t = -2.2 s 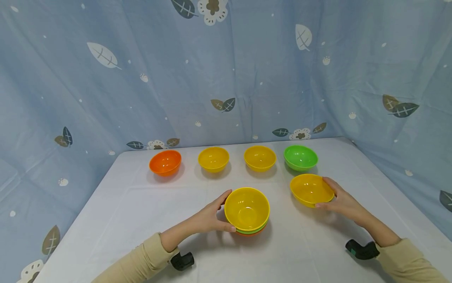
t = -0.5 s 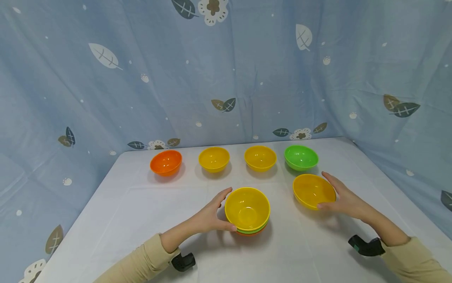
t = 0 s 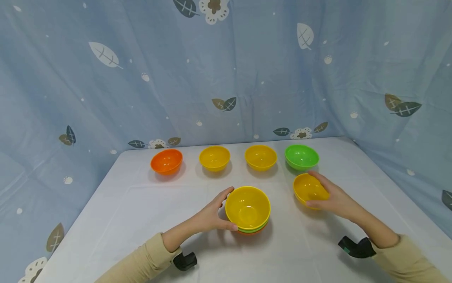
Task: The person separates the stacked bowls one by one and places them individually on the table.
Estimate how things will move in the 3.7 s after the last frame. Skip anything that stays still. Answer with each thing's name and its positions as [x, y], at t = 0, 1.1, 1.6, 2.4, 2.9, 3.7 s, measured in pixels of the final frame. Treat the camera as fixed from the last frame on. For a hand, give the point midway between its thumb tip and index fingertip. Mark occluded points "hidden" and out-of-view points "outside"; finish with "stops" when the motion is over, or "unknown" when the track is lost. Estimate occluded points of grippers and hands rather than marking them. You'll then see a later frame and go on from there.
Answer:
right hand: [307, 187] [276, 205] [264, 211] [260, 211] unknown

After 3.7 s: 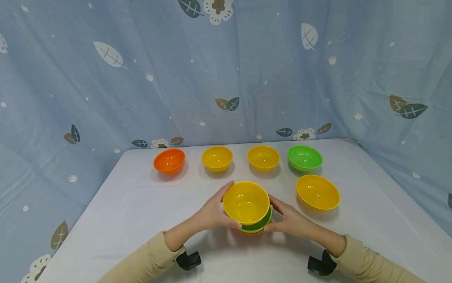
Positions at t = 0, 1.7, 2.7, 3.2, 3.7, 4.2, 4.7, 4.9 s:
yellow plastic bowl: [246, 203] [211, 188] [187, 187] [175, 188] [168, 191] [162, 194] [160, 196] [161, 197]
left hand: [237, 203] [201, 191] [177, 189] [166, 189] [157, 194] [151, 196] [149, 199] [149, 201]

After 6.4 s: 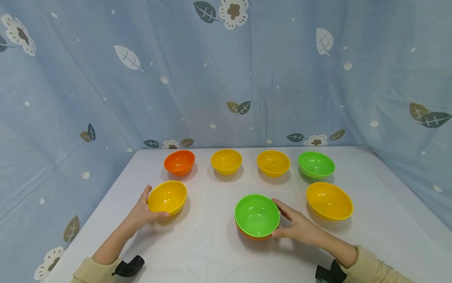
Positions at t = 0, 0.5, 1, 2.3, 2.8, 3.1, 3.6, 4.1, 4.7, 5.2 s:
green plastic bowl: [257, 216] [257, 216] [257, 216] [257, 216] [257, 216] [257, 216] [257, 216] [256, 214] [256, 211] [249, 202]
left hand: [155, 200] [162, 190] [188, 190] [237, 208] [245, 215] stops

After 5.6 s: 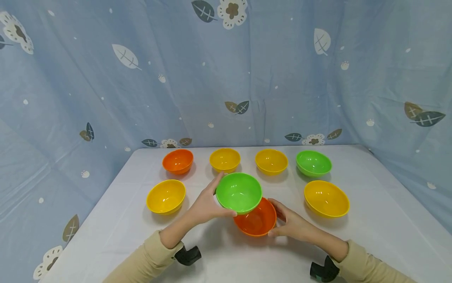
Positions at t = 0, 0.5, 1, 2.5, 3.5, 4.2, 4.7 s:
green plastic bowl: [239, 193] [226, 189] [218, 189] [219, 200] hidden hidden hidden
orange plastic bowl: [255, 218] [255, 218] [254, 215] [260, 212] [262, 210] [269, 206] hidden
left hand: [228, 192] [215, 188] [209, 190] [210, 199] unknown
right hand: [267, 217] [267, 217] [264, 221] [270, 219] [273, 218] [278, 213] unknown

